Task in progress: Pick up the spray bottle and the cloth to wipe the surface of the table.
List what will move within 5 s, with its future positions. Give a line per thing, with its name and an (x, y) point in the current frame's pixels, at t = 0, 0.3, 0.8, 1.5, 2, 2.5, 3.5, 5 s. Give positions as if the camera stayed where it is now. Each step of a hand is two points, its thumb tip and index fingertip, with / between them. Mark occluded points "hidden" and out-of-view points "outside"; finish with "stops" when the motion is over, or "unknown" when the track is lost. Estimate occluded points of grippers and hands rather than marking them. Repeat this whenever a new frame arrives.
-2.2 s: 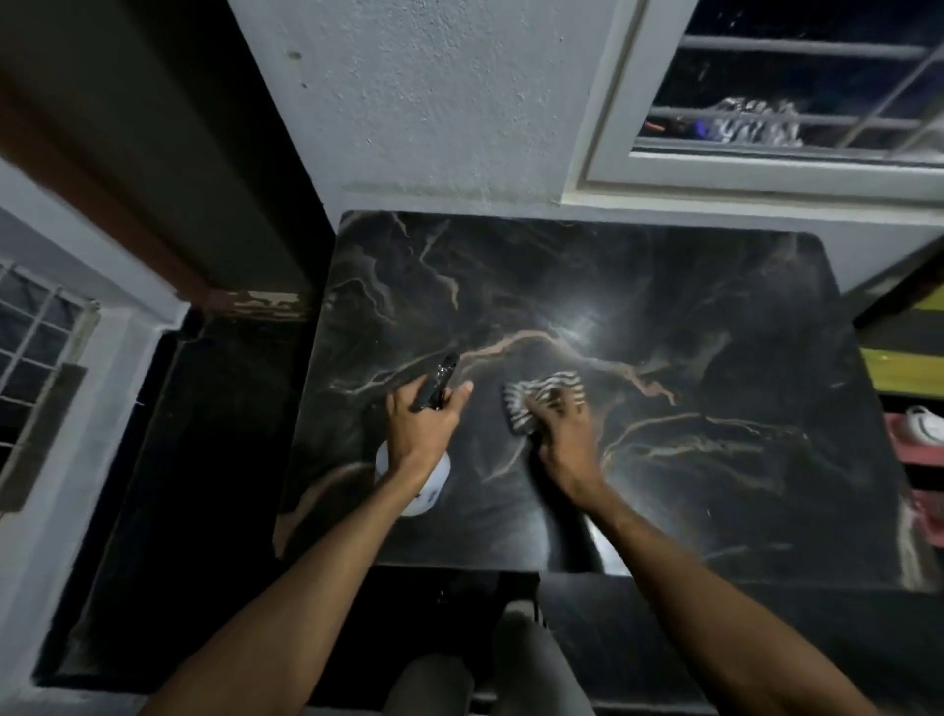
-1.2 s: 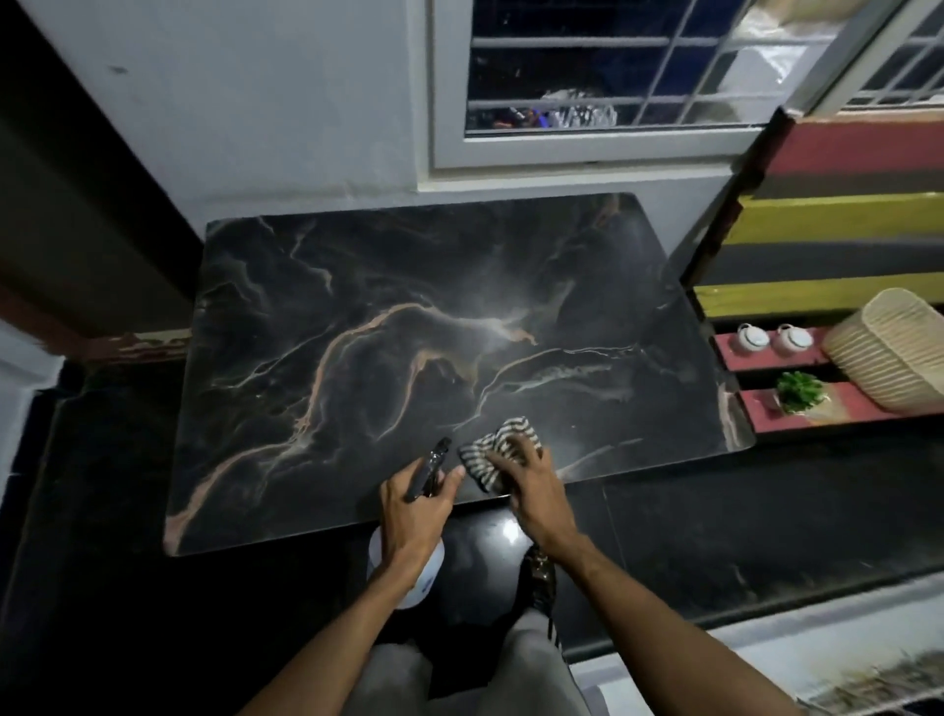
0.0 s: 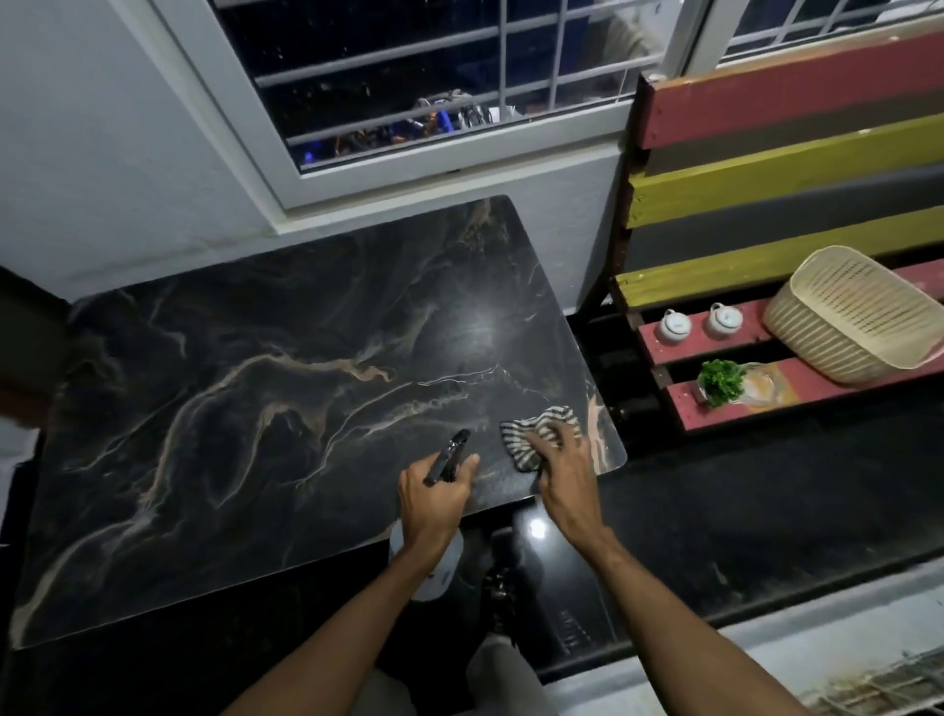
white spray bottle with black nozzle: (432, 526) (404, 498) (308, 445) (236, 367) (252, 324) (342, 299) (216, 471) (476, 420)
black and white striped cloth: (537, 437) (493, 415) (428, 357) (371, 292) (304, 268) (497, 202) (356, 384) (562, 365)
left hand: (473, 457)/(456, 487) (443, 426)/(429, 455) (337, 380)/(328, 408) (266, 313)/(253, 337) (281, 276)/(269, 292) (367, 256)/(357, 271) (245, 395)/(235, 424) (502, 355)/(493, 386)
right hand: (552, 474)/(529, 433) (499, 446)/(468, 411) (426, 379)/(410, 353) (366, 316)/(355, 288) (301, 286)/(286, 269) (501, 220)/(490, 193) (353, 421)/(331, 385) (583, 387)/(552, 358)

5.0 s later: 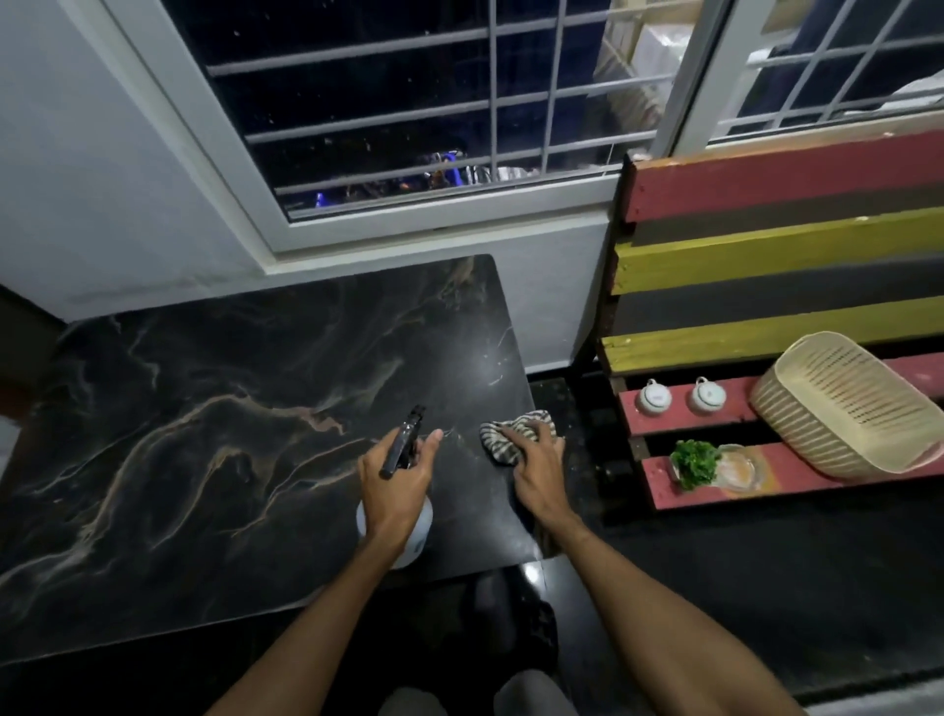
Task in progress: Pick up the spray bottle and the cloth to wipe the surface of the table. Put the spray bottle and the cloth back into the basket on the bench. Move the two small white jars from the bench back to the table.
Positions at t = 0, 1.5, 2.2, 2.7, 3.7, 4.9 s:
white spray bottle with black nozzle: (397, 497) (851, 360) (815, 381) stops
black and white striped cloth: (516, 435) (841, 426) (840, 411) (848, 426) stops
small white jar: (653, 399) (653, 399) (653, 399) (656, 397) (354, 384) (177, 394)
small white jar: (706, 396) (706, 396) (706, 396) (706, 395) (486, 368) (338, 361)
left hand: (434, 431)/(421, 463) (893, 357)/(872, 354) (797, 357)/(816, 333) (676, 409)/(650, 375) (378, 400)/(351, 373) (197, 408)/(160, 383)
right hand: (529, 464)/(503, 429) (875, 413)/(869, 404) (881, 402)/(878, 391) (703, 411)/(721, 389) (458, 376)/(486, 368) (308, 381)/(337, 358)

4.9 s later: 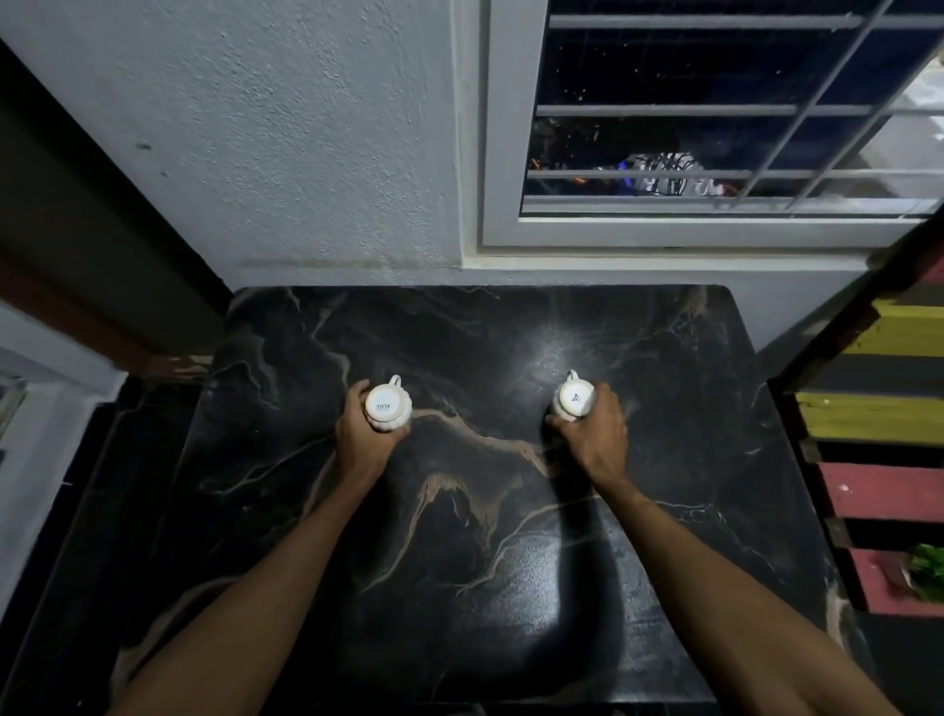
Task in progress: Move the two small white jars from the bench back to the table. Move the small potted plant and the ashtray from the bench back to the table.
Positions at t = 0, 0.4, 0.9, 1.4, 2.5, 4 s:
small green potted plant: (926, 571) (926, 571) (926, 571) (926, 571) (941, 510) (475, 357)
clear glass ashtray: outside outside outside outside outside (491, 529)
left hand: (414, 428)/(370, 389) (431, 448)/(378, 391) (844, 537)/(829, 473) (934, 625)/(913, 561) outside/(927, 513) (467, 386)/(460, 365)
right hand: (546, 418)/(582, 396) (572, 433)/(630, 392) outside outside outside (530, 493)/(546, 482)

